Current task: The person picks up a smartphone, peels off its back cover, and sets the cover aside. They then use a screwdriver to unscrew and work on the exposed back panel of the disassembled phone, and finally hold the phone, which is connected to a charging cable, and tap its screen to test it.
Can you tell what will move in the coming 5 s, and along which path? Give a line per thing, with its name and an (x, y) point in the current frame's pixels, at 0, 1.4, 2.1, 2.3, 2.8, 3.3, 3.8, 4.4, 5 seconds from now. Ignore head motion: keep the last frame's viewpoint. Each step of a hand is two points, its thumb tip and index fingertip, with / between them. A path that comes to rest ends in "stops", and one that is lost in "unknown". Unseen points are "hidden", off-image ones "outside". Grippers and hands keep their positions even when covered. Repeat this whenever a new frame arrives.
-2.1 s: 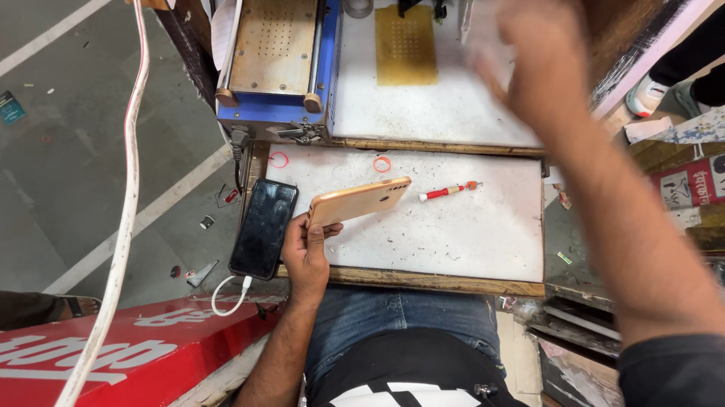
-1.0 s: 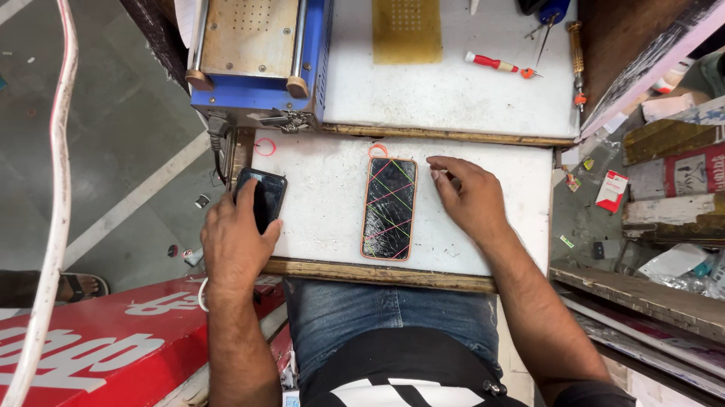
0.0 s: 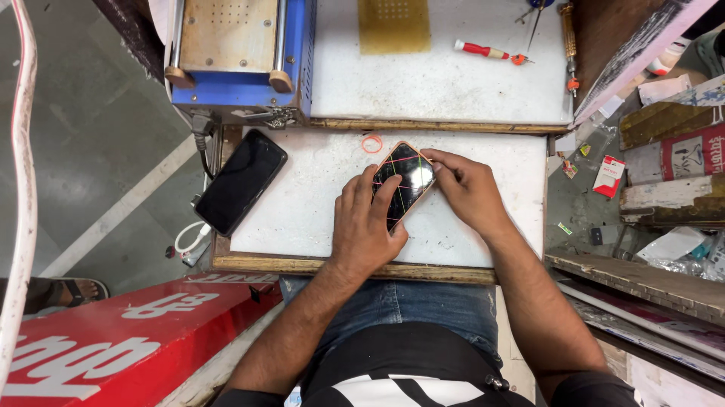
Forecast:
blue smartphone with cracked screen: (403, 183) (424, 203) (427, 213) (422, 205) (399, 199) (350, 188) (372, 215) (377, 223) (388, 231)
beige phone case: (403, 183) (424, 201) (432, 184) (432, 192) (432, 212) (445, 79) stops
pink rubber band: (406, 181) (430, 196) (432, 204) (424, 200) (397, 195) (351, 189) (381, 192) (409, 189) (421, 203)
green rubber band: (408, 185) (437, 200) (441, 212) (427, 205) (396, 204) (351, 201) (365, 227) (366, 237) (364, 249)
left hand: (397, 223)/(393, 174) (406, 234)/(426, 204) (407, 242)/(429, 207) (426, 243)/(410, 176) (413, 228)/(382, 165) (309, 164)/(376, 151) (363, 182)/(402, 187) (390, 197)/(413, 186) (401, 217)/(425, 194)
right hand: (436, 167)/(425, 153) (455, 178)/(439, 164) (454, 175)/(433, 173) (448, 172)/(427, 169) (443, 178)/(432, 175) (492, 106)/(509, 76) (400, 177)/(403, 167) (421, 189)/(424, 180) (436, 204)/(449, 191)

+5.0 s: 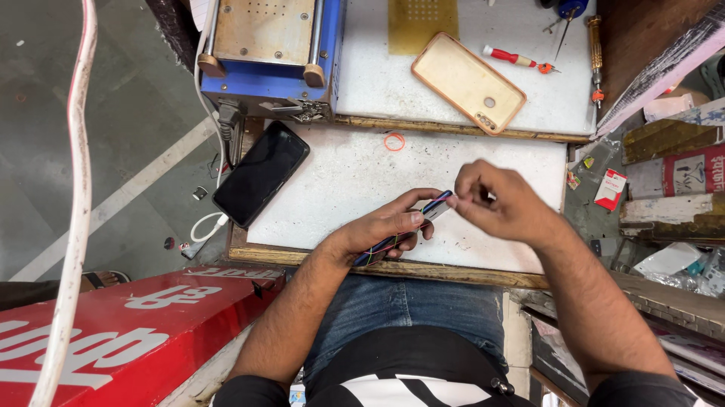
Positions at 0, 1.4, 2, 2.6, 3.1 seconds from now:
blue smartphone with cracked screen: (403, 230) (349, 185) (337, 186) (346, 190) (328, 186)
pink rubber band: (437, 203) (386, 234) (387, 222) (394, 220) (391, 224)
green rubber band: (379, 246) hidden (362, 229) (382, 236) (377, 216)
left hand: (419, 216)/(440, 195) (364, 179)/(325, 138) (318, 176)/(347, 152) (342, 195)/(358, 156) (321, 184)/(333, 155)
right hand: (452, 205)/(466, 192) (397, 250)/(396, 245) (403, 236)/(411, 243) (401, 211)/(392, 235) (406, 240)/(412, 250)

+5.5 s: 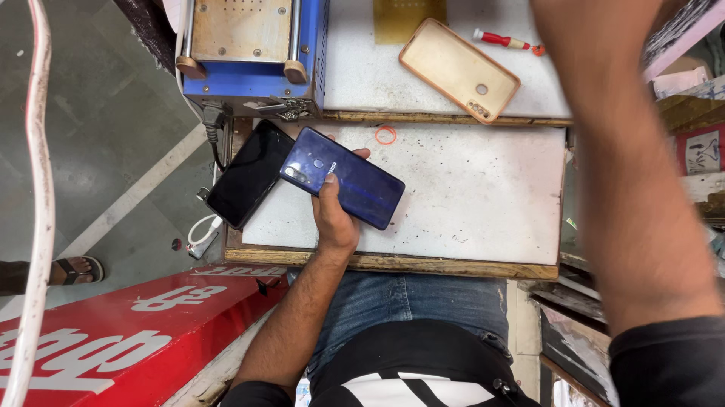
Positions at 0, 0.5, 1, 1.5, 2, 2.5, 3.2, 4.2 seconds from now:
blue smartphone with cracked screen: (342, 177) (358, 181) (390, 184) (403, 193) (401, 192) (402, 188) (399, 187) (390, 188)
left hand: (332, 175)/(333, 142) (350, 176)/(377, 159) (393, 185)/(400, 147) (381, 213)/(386, 168) (382, 223)/(359, 171) (377, 222)/(357, 166) (380, 205)/(360, 170) (348, 171)/(343, 173)

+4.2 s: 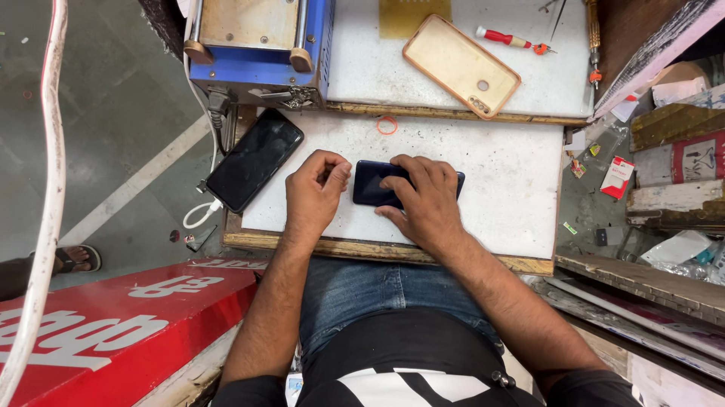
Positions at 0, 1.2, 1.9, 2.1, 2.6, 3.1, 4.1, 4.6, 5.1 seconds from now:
blue smartphone with cracked screen: (391, 183) (393, 189) (393, 189) (393, 188) (394, 186) (395, 190) (418, 195) stops
left hand: (350, 165)/(345, 167) (354, 170)/(357, 163) (356, 171)/(360, 163) (354, 169)/(363, 161) (357, 165)/(360, 156) (356, 177)/(359, 168) (362, 181)/(365, 175) (360, 188)/(360, 184) (361, 195)/(359, 191)
right hand: (380, 216)/(384, 183) (377, 216)/(381, 171) (377, 217)/(380, 170) (379, 216)/(383, 168) (379, 212)/(383, 166) (379, 219)/(370, 168) (371, 206)/(371, 174) stops

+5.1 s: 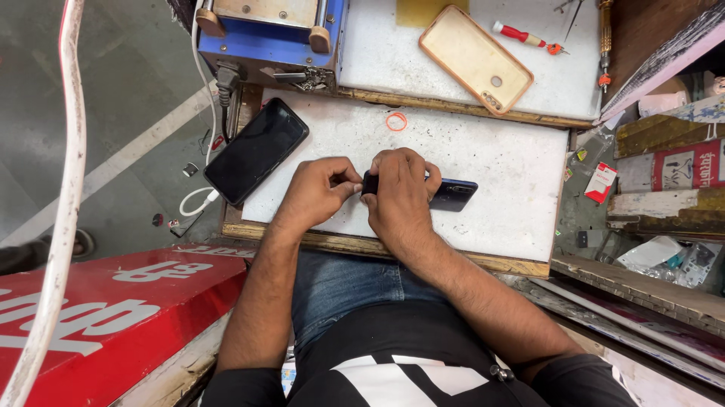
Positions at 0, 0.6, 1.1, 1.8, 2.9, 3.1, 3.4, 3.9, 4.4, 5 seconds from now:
blue smartphone with cracked screen: (424, 191) (430, 197) (426, 202) (424, 201) (437, 196) (426, 171) (440, 166) (433, 164) (432, 161) (410, 154)
phone back cover: hidden hidden hidden hidden hidden hidden hidden (446, 186) (451, 168) (452, 161)
left hand: (361, 185)/(359, 182) (360, 200)/(357, 193) (315, 98)/(291, 93) (369, 224)/(383, 205) (398, 216)/(407, 214) (395, 208)/(400, 194) (411, 214)/(410, 189) (410, 216)/(408, 186) (412, 213)/(408, 185) (391, 204)/(391, 176)
right hand: (367, 199)/(373, 167) (363, 205)/(372, 188) (361, 215)/(365, 201) (368, 226)/(383, 208) (409, 215)/(435, 192) (427, 200)/(497, 148) (418, 198)/(479, 126) (433, 198)/(467, 122) (437, 176)/(458, 127) (437, 177)/(440, 143)

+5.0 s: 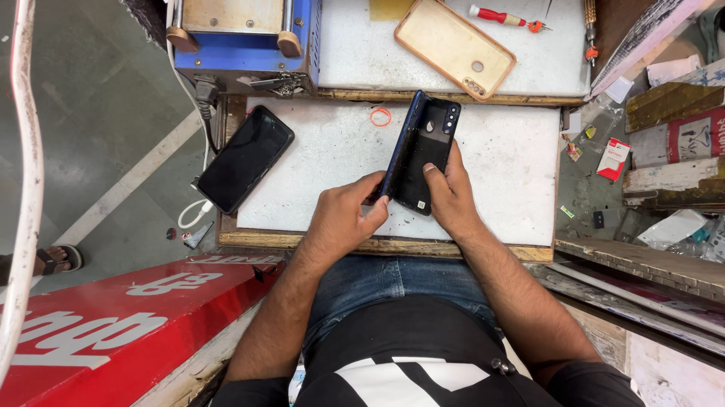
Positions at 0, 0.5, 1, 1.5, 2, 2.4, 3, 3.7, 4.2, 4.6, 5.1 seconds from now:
blue smartphone with cracked screen: (399, 149) (384, 141) (356, 133) (371, 164) (393, 161) (385, 165) (387, 168) (387, 168) (390, 174) stops
phone back cover: (431, 155) (438, 150) (443, 145) (465, 172) (419, 192) (469, 179) (469, 154) stops
red precision screwdriver: (505, 18) (505, 18) (505, 18) (505, 18) (505, 18) (505, 18) (502, 18) (444, 187) (365, 150) (378, 145) (390, 170)
left hand: (385, 200)/(383, 173) (361, 185)/(363, 166) (347, 162)/(352, 150) (350, 183)/(354, 168) (374, 177)/(375, 149) (365, 179)/(361, 167) (437, 392)/(465, 375) (444, 241)/(436, 204) (375, 152)/(358, 116) (390, 146)/(377, 112) (401, 171)/(380, 139)
right hand: (431, 169)/(432, 135) (435, 163)/(437, 129) (440, 156)/(437, 136) (468, 180)/(485, 141) (428, 220)/(423, 190) (492, 199)/(481, 174) (525, 37)/(521, 8) (446, 190)/(446, 177) (391, 227)/(378, 215) (404, 224)/(392, 213) (412, 199)/(430, 170)

